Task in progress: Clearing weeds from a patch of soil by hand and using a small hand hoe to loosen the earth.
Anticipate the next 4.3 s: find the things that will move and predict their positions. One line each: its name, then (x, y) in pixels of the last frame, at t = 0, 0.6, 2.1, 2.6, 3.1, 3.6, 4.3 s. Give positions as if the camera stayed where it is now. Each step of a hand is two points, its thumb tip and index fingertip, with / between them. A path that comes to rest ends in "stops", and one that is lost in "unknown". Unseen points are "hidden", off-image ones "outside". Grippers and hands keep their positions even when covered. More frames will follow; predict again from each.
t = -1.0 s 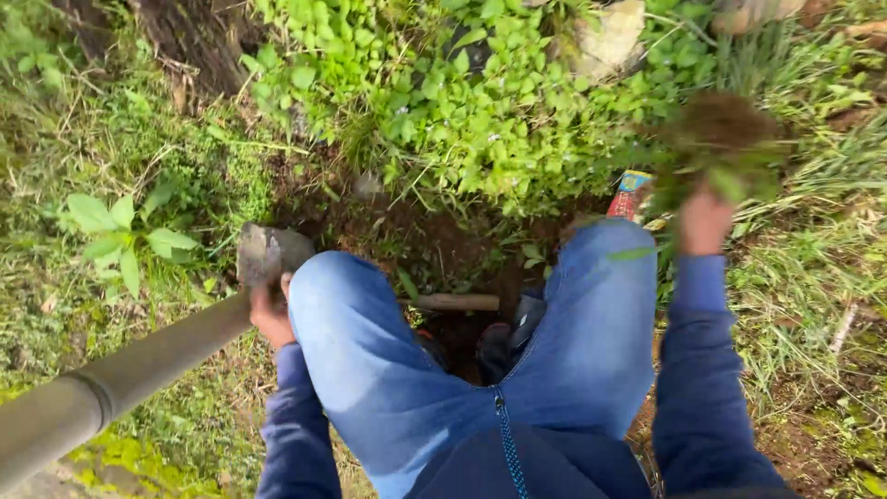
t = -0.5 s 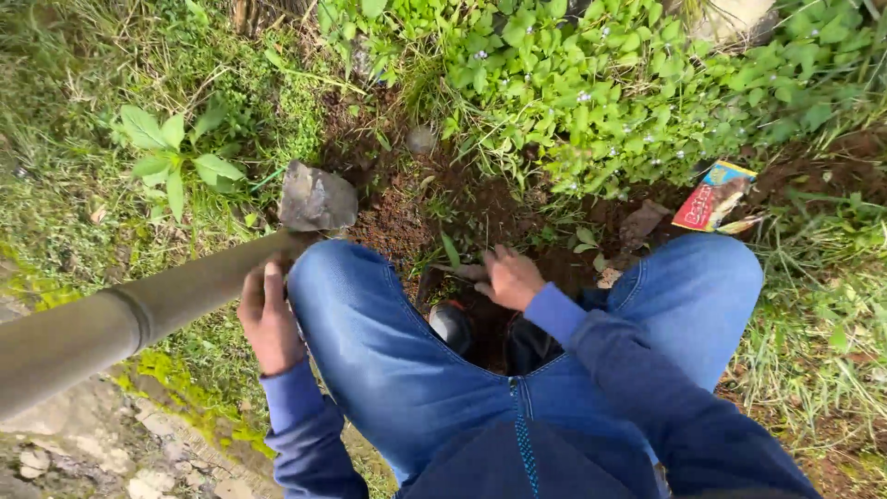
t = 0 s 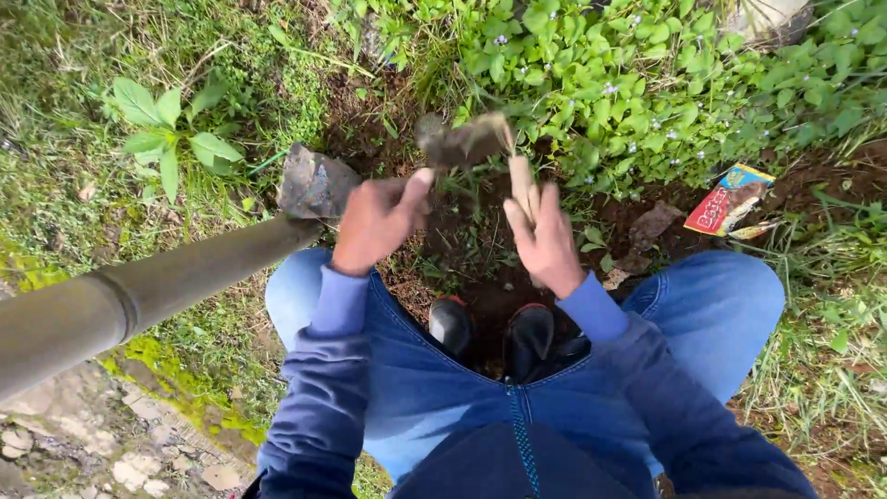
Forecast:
small hand hoe with wooden handle: (507, 155) (331, 123) (342, 124) (350, 134) (356, 139) (347, 144) (315, 162)
left hand: (425, 175)/(426, 214) (358, 103)/(347, 109) (357, 96)/(353, 96) (357, 94)/(354, 97) (360, 90)/(357, 96) (355, 98)/(350, 101) (321, 113)/(327, 109)
right hand: (514, 207)/(523, 202) (449, 205)/(452, 193) (503, 230)/(510, 212) (460, 267)/(494, 192) (470, 245)/(470, 215) (436, 268)/(410, 259) (434, 268)/(413, 258)

